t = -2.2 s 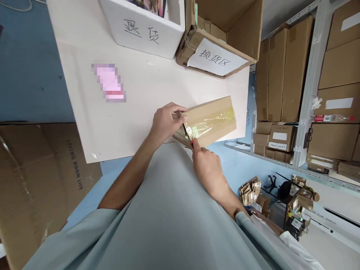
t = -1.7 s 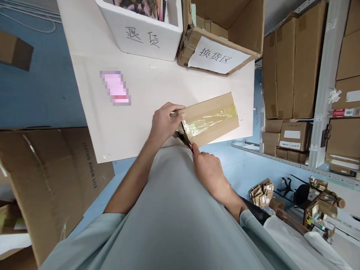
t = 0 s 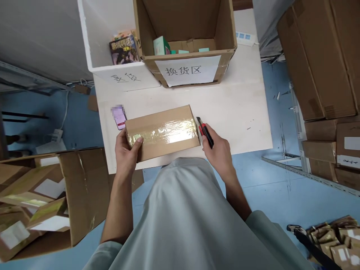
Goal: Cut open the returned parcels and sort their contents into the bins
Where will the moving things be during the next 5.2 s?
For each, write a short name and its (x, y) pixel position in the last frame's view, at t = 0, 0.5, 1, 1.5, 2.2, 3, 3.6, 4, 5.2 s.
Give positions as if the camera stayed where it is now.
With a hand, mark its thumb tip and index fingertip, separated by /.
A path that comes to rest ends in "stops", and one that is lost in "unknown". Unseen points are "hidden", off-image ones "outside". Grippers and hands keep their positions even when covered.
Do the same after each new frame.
long cardboard box: (163, 133) (162, 135) (162, 136) (165, 136) (166, 137) (195, 126) (177, 131) (169, 136) (172, 137)
red and black utility knife: (206, 133) (199, 134) (195, 129) (201, 145) (221, 138) (209, 159) stops
left hand: (143, 137)/(130, 126) (143, 140)/(130, 129) (143, 141)/(130, 129) (143, 141)/(131, 128) (142, 143)/(131, 130) (153, 133)/(158, 136) (136, 140)/(143, 139) (135, 146)/(135, 143) (151, 158)/(145, 152)
right hand: (205, 137)/(203, 124) (201, 140)/(200, 128) (201, 139)/(200, 131) (205, 155)/(205, 144) (222, 141)/(227, 134) (235, 119)/(237, 114) unknown

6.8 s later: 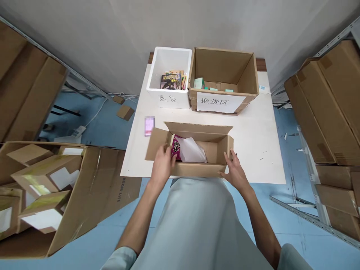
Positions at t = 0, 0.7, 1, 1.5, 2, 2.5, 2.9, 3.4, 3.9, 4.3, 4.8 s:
long cardboard box: (194, 151) (196, 151) (196, 152) (196, 153) (195, 153) (196, 157) (199, 160) stops
purple book: (177, 149) (177, 143) (181, 144) (187, 149) (190, 145) (184, 142) (190, 147) (190, 152) (175, 137) (155, 135) (147, 123)
left hand: (174, 154)/(172, 148) (175, 152)/(173, 149) (177, 152)/(179, 152) (175, 149)/(179, 145) (186, 149)/(186, 145) (177, 139)/(181, 134) (188, 128)/(186, 114) (155, 100)/(182, 104) (170, 131)/(181, 124) (139, 128)/(153, 119) (138, 121)/(140, 117)
right hand: (218, 169)/(222, 150) (218, 170)/(222, 151) (219, 170)/(221, 152) (218, 170)/(221, 152) (218, 170)/(220, 152) (219, 168)/(221, 151) (206, 153)/(202, 142) (204, 150)/(196, 147) (172, 151)/(174, 151) (168, 137)/(179, 131) (156, 136)/(171, 125)

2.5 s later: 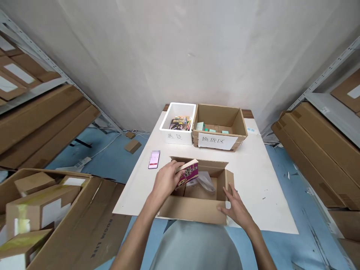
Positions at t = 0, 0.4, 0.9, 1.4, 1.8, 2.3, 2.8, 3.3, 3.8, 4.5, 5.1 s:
purple book: (187, 173) (193, 174) (195, 179) (192, 167) (184, 167) (182, 159) (185, 156) (181, 166) (186, 166) (190, 164) (188, 168)
left hand: (181, 170)/(185, 166) (192, 158)/(191, 149) (173, 140)/(189, 142) (179, 161)/(187, 157) (158, 158)/(166, 153) (157, 153)/(156, 151) (164, 159)/(164, 152) (147, 164)/(152, 161) (144, 162)/(148, 159) (152, 164)/(147, 162) (157, 159)/(154, 162)
right hand: (220, 205)/(221, 186) (206, 182)/(203, 173) (203, 177)/(197, 176) (179, 177)/(179, 179) (177, 166)/(185, 162) (167, 165)/(178, 157) (167, 169)/(173, 161) (167, 169)/(174, 164) (172, 169)/(177, 165) (181, 170)/(190, 159) (180, 161)/(184, 167)

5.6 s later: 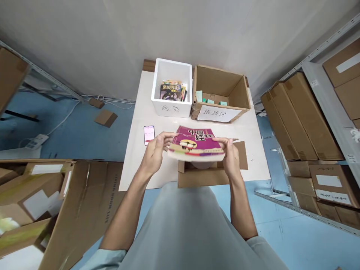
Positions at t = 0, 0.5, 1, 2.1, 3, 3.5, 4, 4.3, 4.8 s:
long cardboard box: (209, 167) (209, 167) (209, 167) (213, 159) (239, 180) (281, 246) outside stops
purple book: (196, 143) (191, 152) (185, 105) (178, 88) stops
left hand: (165, 134)/(176, 140) (177, 157)/(175, 143) (170, 118)/(166, 98) (183, 160)/(179, 157) (205, 167)/(201, 155) (266, 217)/(259, 198) (266, 232)/(264, 223) (257, 224)/(254, 216) (239, 198)/(230, 191)
right hand: (226, 138)/(213, 144) (202, 154)/(202, 146) (193, 103)/(192, 96) (241, 162)/(235, 162) (262, 198)/(257, 187) outside outside (271, 266)/(267, 259) (244, 205)/(241, 199)

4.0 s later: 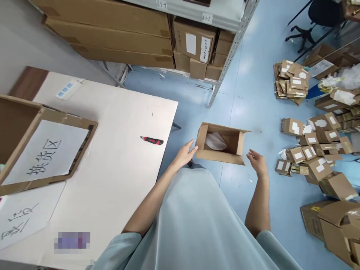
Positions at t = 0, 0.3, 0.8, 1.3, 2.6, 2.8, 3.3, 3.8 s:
left hand: (198, 147)/(197, 140) (190, 152)/(190, 147) (148, 175)/(152, 171) outside outside outside outside unknown
right hand: (245, 153)/(247, 150) (227, 147)/(225, 145) (176, 154)/(172, 153) (110, 240)/(115, 231) outside outside outside outside

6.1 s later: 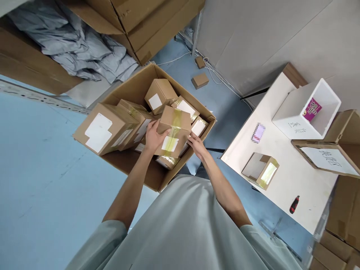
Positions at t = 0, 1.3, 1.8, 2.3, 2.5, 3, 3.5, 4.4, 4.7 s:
large yellow-taped parcel with white labels: (173, 132) (273, 169) (278, 168) stops
taped parcel with wide white label: (104, 129) (104, 129) (104, 129) (104, 129) (104, 129) (105, 129) (135, 149) (253, 151) (277, 162)
left hand: (170, 129)/(161, 119) (284, 166)/(277, 149) (252, 167)/(244, 159) (164, 152)/(158, 147) (129, 139)/(112, 135) (122, 118)/(90, 110) (147, 143)/(129, 135) (254, 160)/(248, 146) (276, 169)/(274, 154)

